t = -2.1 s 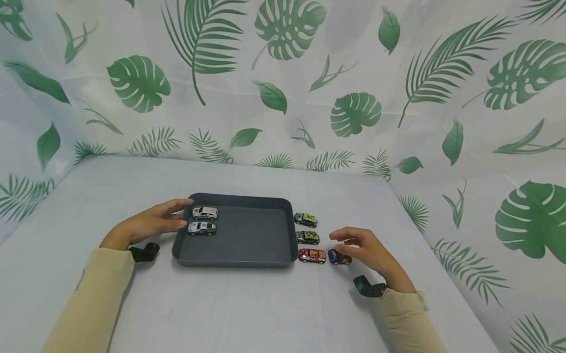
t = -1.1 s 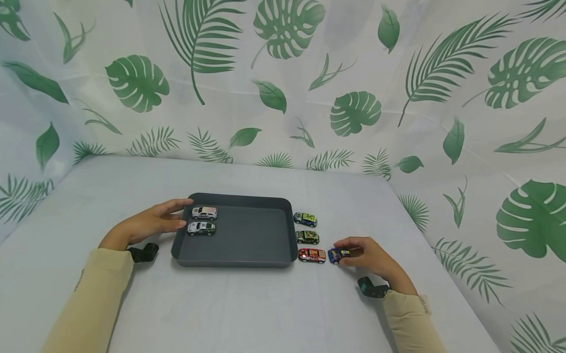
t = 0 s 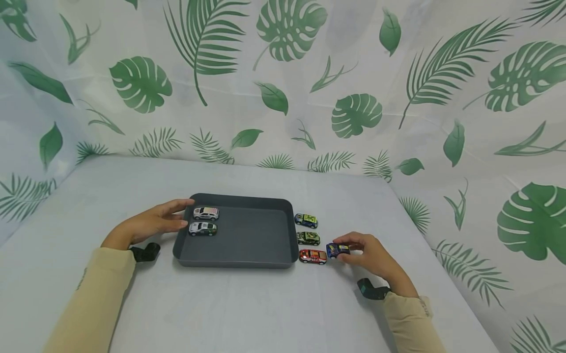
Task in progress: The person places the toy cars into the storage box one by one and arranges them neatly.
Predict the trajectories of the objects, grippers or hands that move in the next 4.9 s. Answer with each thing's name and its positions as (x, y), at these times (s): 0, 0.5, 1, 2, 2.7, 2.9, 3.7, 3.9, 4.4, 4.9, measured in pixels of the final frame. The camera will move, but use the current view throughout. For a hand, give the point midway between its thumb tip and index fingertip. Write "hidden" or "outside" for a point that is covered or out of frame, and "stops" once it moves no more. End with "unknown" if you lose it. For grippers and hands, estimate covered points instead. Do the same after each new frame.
dark blue toy car: (338, 250) (328, 245) (317, 243) (294, 238) (279, 239) (274, 239) (252, 242) (246, 242) (236, 243) (228, 244)
right hand: (343, 250) (334, 245) (324, 242) (299, 237) (286, 238) (281, 238) (258, 241) (253, 241) (242, 241) (233, 242)

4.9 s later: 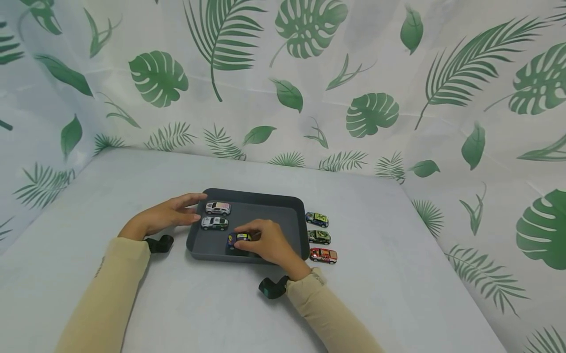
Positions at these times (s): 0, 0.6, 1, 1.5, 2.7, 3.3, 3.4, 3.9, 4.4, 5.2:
dark blue toy car: (240, 239) (228, 240) (222, 239) (215, 238) (209, 239) stops
right hand: (245, 238) (234, 237) (227, 236) (220, 236) (224, 236) (239, 240) (242, 240) (252, 237) (270, 237) (292, 232)

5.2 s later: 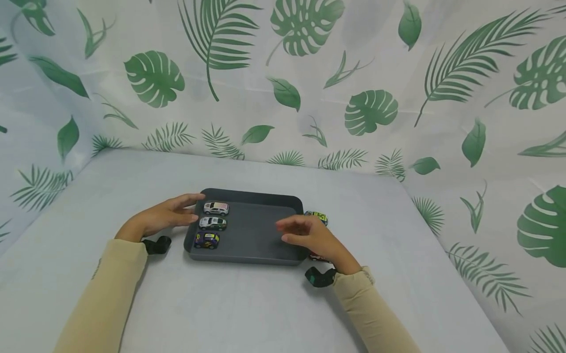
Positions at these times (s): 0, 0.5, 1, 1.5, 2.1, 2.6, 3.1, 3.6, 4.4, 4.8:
lime green and blue-gray toy car: (317, 217) (317, 217) (317, 217) (317, 217) (317, 217) (316, 217) (317, 214) (318, 208) (304, 204) (294, 203)
right hand: (290, 232) (302, 223) (313, 217) (323, 210) (328, 214) (327, 218) (328, 214) (327, 208) (315, 205) (305, 204)

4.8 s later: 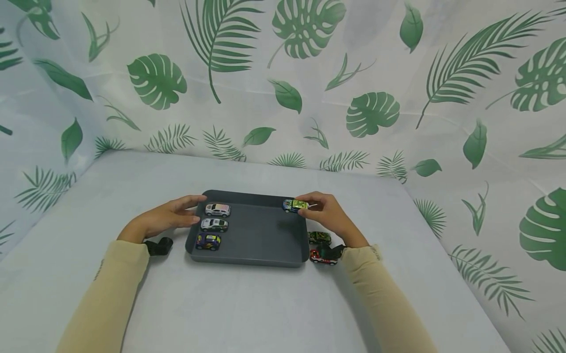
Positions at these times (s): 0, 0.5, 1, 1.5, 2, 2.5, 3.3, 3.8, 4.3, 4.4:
lime green and blue-gray toy car: (295, 205) (284, 203) (273, 205) (261, 207) (255, 210) (250, 211) stops
right hand: (307, 206) (294, 204) (283, 205) (272, 206) (266, 209) (262, 211) (262, 210) (264, 206) (267, 212) (269, 212)

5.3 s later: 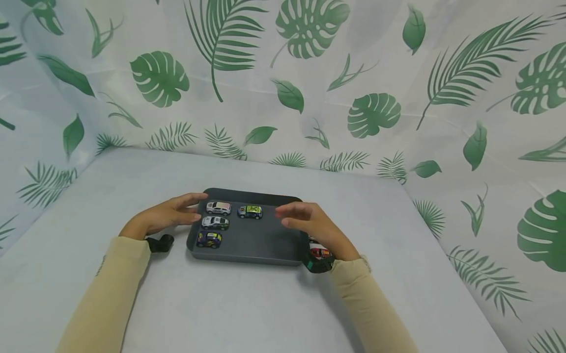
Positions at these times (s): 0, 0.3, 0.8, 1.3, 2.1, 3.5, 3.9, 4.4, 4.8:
right hand: (289, 216) (297, 216) (309, 217) (321, 216) (337, 223) (331, 237) (331, 237) (331, 237) (334, 233)

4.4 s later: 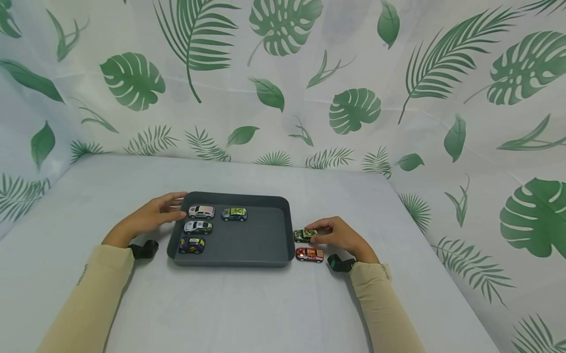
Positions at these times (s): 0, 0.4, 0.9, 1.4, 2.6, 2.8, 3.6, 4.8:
green and black toy car: (305, 235) (307, 232) (307, 226) (303, 223) (272, 224) (267, 224) (250, 228) (232, 229)
right hand: (318, 235) (320, 231) (320, 225) (314, 222) (286, 223) (281, 223) (264, 226) (247, 226)

